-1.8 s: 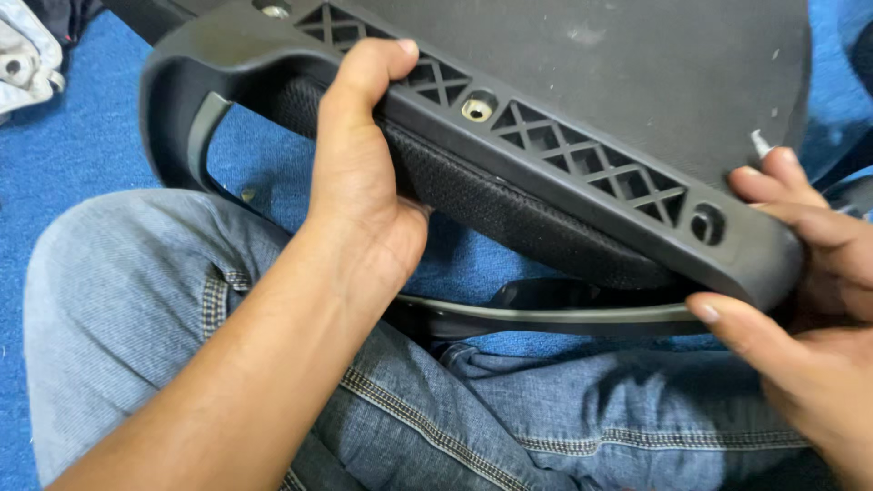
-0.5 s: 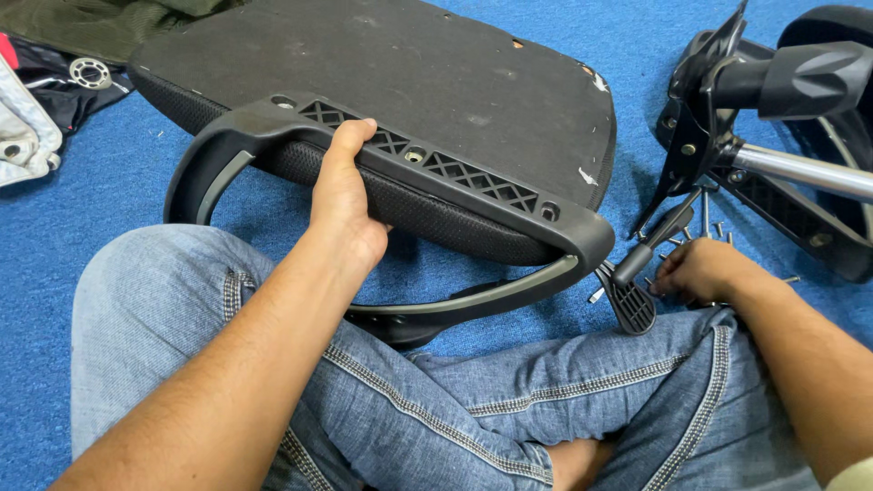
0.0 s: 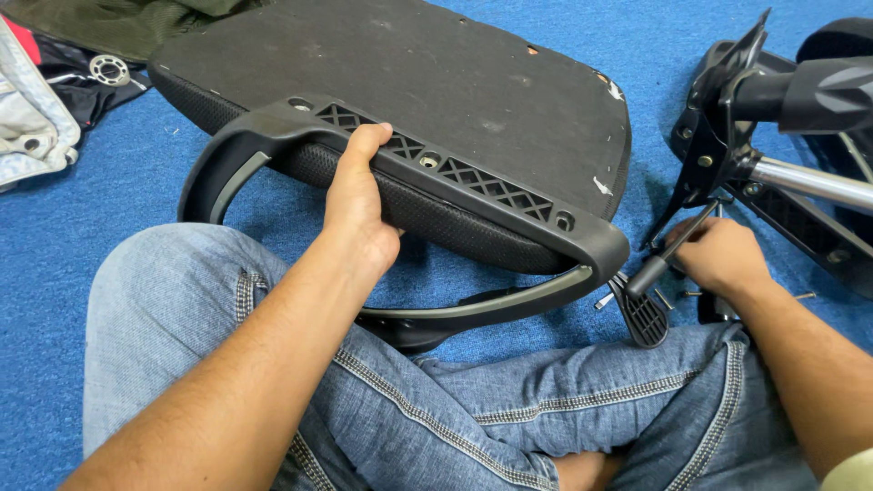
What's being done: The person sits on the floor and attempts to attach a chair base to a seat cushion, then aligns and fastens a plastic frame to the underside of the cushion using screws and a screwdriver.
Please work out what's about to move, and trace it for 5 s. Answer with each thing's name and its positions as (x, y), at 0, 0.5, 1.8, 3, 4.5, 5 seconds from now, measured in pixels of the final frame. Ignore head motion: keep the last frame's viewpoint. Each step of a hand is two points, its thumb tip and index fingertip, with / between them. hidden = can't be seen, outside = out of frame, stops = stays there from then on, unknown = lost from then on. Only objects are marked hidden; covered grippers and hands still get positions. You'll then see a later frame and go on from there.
silver screw: hidden hidden (709, 235) (572, 219) (562, 218) (563, 219)
right hand: (670, 249)/(677, 244) (656, 249)/(666, 245) (718, 239)/(718, 228) (587, 218)/(588, 204) (596, 220)/(581, 210) (696, 235)/(683, 228)

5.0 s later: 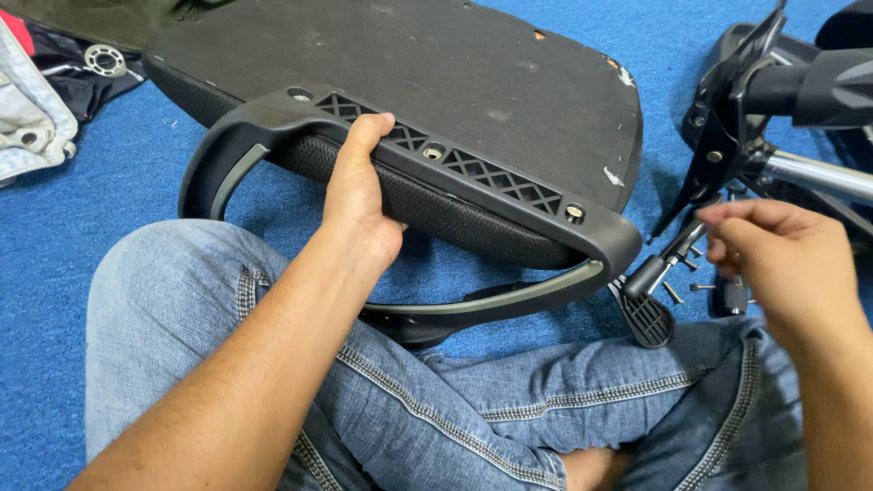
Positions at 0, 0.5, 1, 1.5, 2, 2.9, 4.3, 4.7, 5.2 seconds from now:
black plastic armrest frame: (424, 168) (423, 166) (422, 169) (424, 169) (413, 170) (370, 155) (406, 169) stops
black seat cushion: (416, 100) (422, 98) (414, 103) (406, 101) (391, 99) (366, 97) (399, 94) (393, 94) (396, 86)
large black-handled flathead screwdriver: (674, 248) (674, 248) (726, 250) (865, 242) (621, 282) (543, 231) (754, 41) outside outside
left hand: (386, 119)/(397, 131) (387, 117)/(398, 130) (386, 120)/(399, 132) (385, 119)/(399, 134) (380, 117)/(390, 130) (421, 133)/(391, 195) (454, 161)/(413, 187) (451, 158)/(415, 186) (452, 155)/(414, 180)
right hand: (712, 228)/(698, 221) (687, 236)/(701, 261) (736, 223)/(740, 236) (796, 93)/(818, 114) (476, 289)/(486, 180) (472, 254)/(479, 209) outside outside outside

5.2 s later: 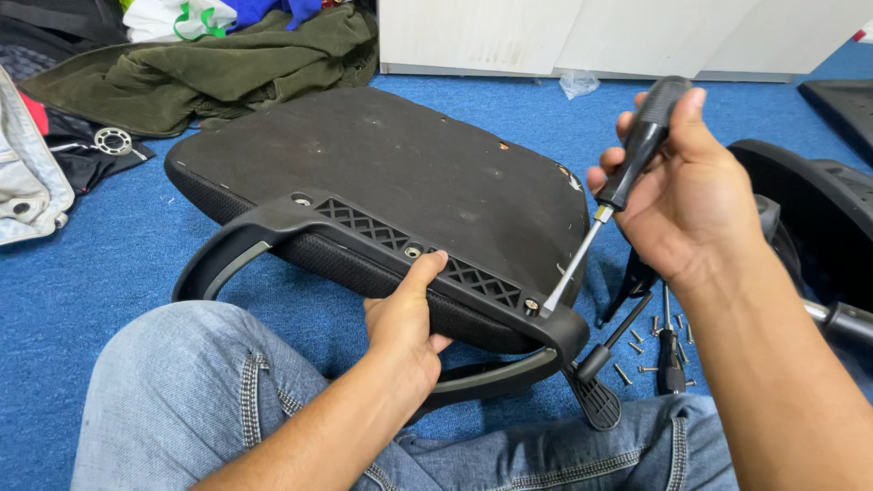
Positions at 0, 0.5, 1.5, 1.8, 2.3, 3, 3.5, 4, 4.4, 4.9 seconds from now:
black seat cushion: (396, 198) (396, 196) (392, 198) (387, 199) (383, 202) (381, 202) (375, 207) (370, 207) (371, 207) (377, 212)
large black-handled flathead screwdriver: (614, 195) (651, 198) (606, 202) (595, 201) (603, 205) (601, 207) (592, 222) (602, 225) (600, 224) (613, 238)
right hand: (705, 95)/(642, 109) (772, 117)/(701, 123) (709, 131)/(656, 120) (688, 124)/(654, 116) (692, 116)/(692, 76) (656, 112)/(691, 67) (618, 122)/(654, 84) (655, 161)/(682, 130) (651, 132)/(629, 83) (681, 159)/(654, 132)

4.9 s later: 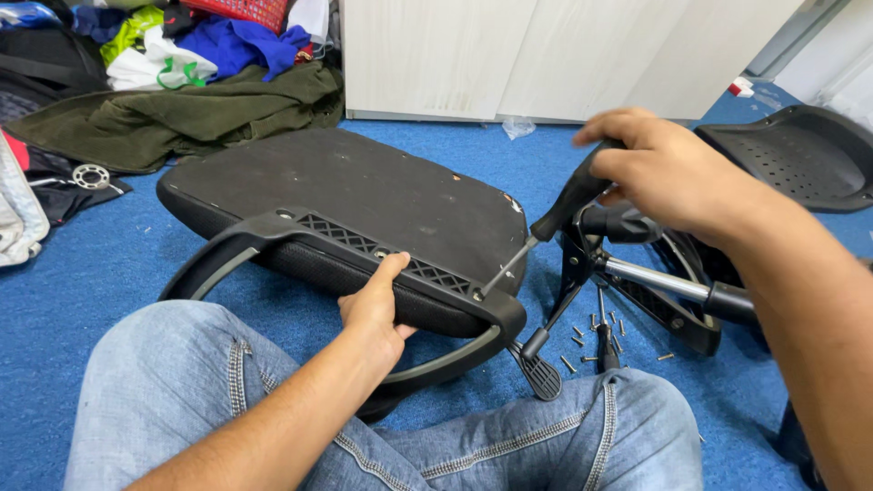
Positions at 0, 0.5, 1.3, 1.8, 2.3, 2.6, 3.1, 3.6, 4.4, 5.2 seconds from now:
large black-handled flathead screwdriver: (547, 226) (539, 222) (529, 226) (529, 225) (526, 213) (527, 212) (534, 220) (533, 220) (541, 222) (540, 226)
right hand: (587, 163)/(571, 146) (569, 162)/(557, 139) (545, 153)/(577, 142) (546, 135)/(570, 138) (541, 148)/(556, 148) (541, 145)/(533, 110) (558, 153)/(552, 128) (558, 153)/(547, 131) (562, 155)/(586, 160) (585, 163)/(574, 149)

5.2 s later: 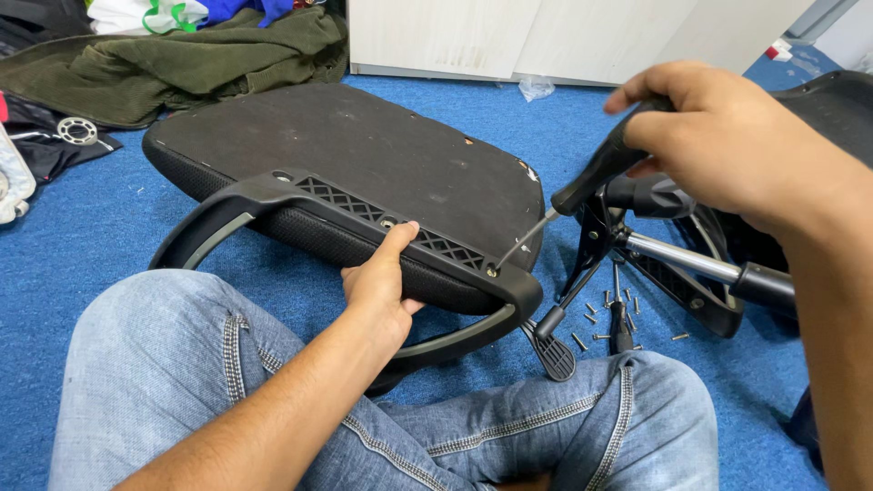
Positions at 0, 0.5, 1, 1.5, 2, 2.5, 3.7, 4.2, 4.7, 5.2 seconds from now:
right hand: (629, 127)/(614, 110) (617, 105)/(614, 108) (640, 117)/(624, 118) (591, 132)/(628, 131) (592, 117)/(612, 117) (635, 149)/(621, 117) (595, 133)/(623, 130) (592, 141)/(599, 135) (613, 144)/(623, 146) (628, 137)/(632, 136)

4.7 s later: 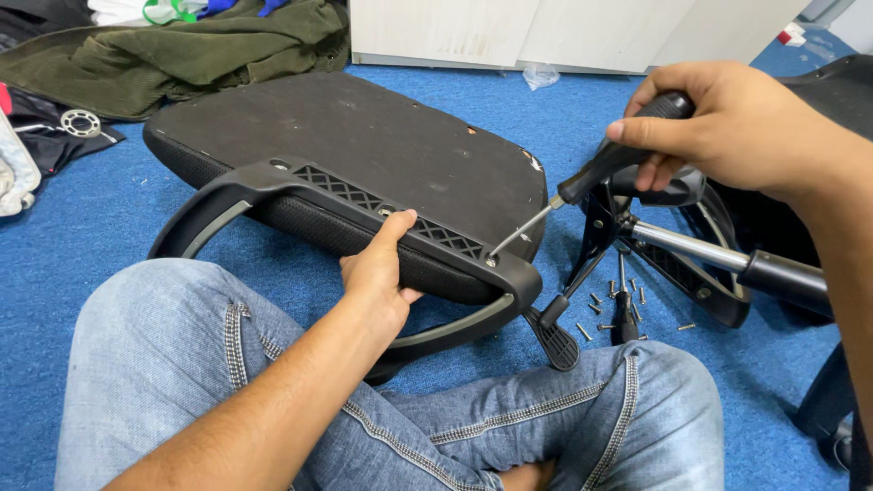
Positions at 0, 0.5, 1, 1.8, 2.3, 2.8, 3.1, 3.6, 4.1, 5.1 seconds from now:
black seat cushion: (362, 173) (365, 175) (362, 173) (367, 171) (373, 172) (399, 165) (406, 164) (405, 163) (398, 163) (369, 160)
large black-handled flathead screwdriver: (576, 188) (589, 186) (574, 180) (609, 190) (627, 286) (612, 314) (581, 293) stops
left hand: (410, 214)/(376, 234) (412, 215)/(377, 235) (413, 216)/(376, 235) (412, 215)/(374, 233) (410, 219)/(373, 237) (422, 211)/(403, 224) (422, 205)/(421, 218) (424, 209)/(421, 220) (421, 208)/(404, 214) (392, 190)/(415, 215)
right hand: (619, 131)/(628, 133) (634, 124)/(638, 123) (617, 152)/(597, 124) (662, 137)/(673, 134) (659, 222)/(628, 242) (622, 286)/(618, 286) (618, 285)/(613, 282) (636, 286)/(632, 282) (633, 274)/(639, 277) (411, 289)/(430, 207)

